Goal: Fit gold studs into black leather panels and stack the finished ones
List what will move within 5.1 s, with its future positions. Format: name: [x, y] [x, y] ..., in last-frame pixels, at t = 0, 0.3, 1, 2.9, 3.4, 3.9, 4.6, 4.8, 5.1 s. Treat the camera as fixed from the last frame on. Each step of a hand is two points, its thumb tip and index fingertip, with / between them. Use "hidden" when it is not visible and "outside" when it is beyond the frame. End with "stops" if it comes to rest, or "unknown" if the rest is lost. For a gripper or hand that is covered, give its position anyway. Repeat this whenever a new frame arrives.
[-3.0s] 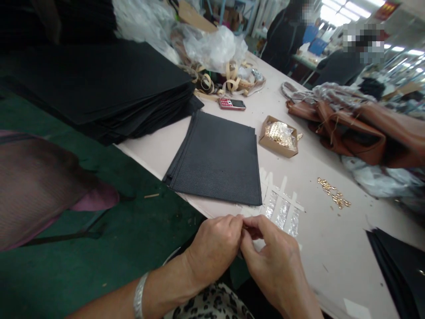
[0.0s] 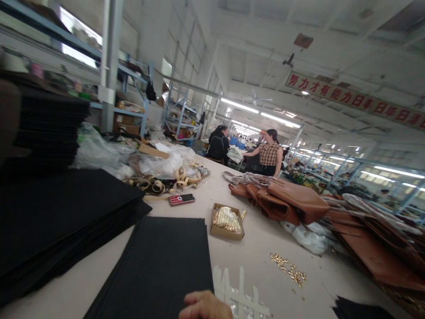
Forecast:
black leather panel: [166, 266] [168, 283] outside outside outside outside outside outside outside

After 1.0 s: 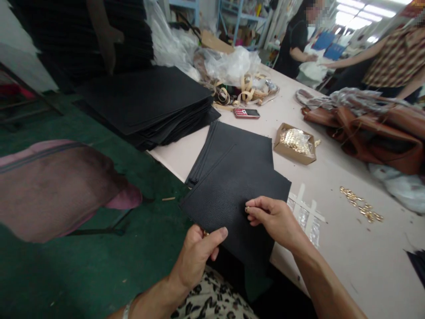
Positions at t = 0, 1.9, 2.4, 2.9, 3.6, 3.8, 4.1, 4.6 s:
black leather panel: [236, 208] [294, 228] [299, 230] [304, 232] [308, 230] [309, 229] [309, 228] [308, 222]
left hand: [226, 228]/[221, 237] [279, 257]/[308, 243] unknown
right hand: [248, 208]/[245, 209] [353, 237]/[346, 226] [376, 218]/[367, 217] [382, 220]/[371, 219] [314, 242]/[306, 242] [313, 242]/[306, 243] [312, 243]/[308, 247] [310, 242]/[312, 243]

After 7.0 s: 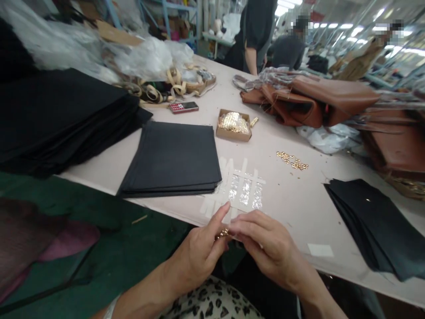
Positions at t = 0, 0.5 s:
handful of gold studs: [222, 234] [183, 228]
left hand: [223, 236]/[229, 204] [187, 228]/[196, 203]
right hand: [242, 238]/[226, 231] [205, 196]/[204, 201]

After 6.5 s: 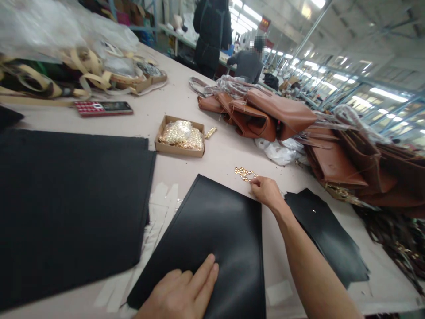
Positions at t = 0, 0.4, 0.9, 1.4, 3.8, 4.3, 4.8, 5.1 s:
black leather panel: [211, 248] [209, 255] [206, 253] [204, 250] [335, 241] [285, 250] stops
handful of gold studs: hidden hidden hidden hidden [170, 283] [114, 309] outside hidden
gold stud: hidden [222, 257] hidden hidden hidden [323, 229] stops
left hand: [204, 307]/[217, 269] outside/[217, 276] outside/[216, 282] outside/[216, 283] [170, 290]/[182, 249] [121, 306]/[108, 252] outside/[61, 260] outside/[19, 282]
right hand: [257, 185]/[251, 183] [229, 246]/[227, 241] [219, 263]/[214, 265] [218, 262]/[212, 257] [298, 209]/[304, 201] [125, 315]/[100, 308] [88, 314]/[74, 311] outside

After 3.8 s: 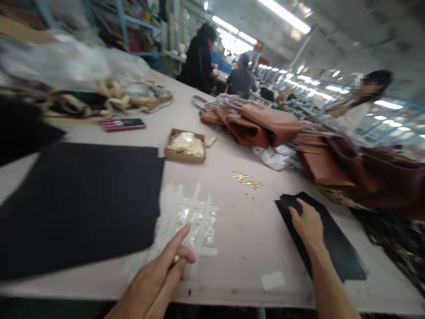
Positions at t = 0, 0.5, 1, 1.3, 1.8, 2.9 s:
black leather panel: [322, 236] [287, 230] stops
handful of gold studs: [176, 260] [138, 268] [101, 282] hidden hidden hidden
left hand: [176, 265]/[185, 234] [140, 271]/[134, 226] [108, 283]/[103, 232] [96, 289]/[79, 242] [61, 309]/[65, 247] unknown
right hand: [289, 208]/[295, 201] [145, 274]/[129, 265] [118, 274]/[107, 272] [101, 281]/[90, 286] [62, 288]/[56, 299] [113, 279]/[120, 273]

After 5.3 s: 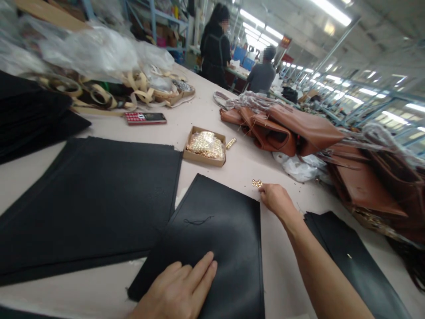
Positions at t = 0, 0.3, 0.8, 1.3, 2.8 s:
left hand: [198, 311]/[215, 268] outside/[218, 270] outside/[215, 275] outside/[214, 278] outside/[213, 282]
right hand: [264, 193]/[260, 193] [265, 192]/[260, 191] [225, 254]/[218, 251] [215, 259]/[207, 262] [215, 263]/[212, 268]

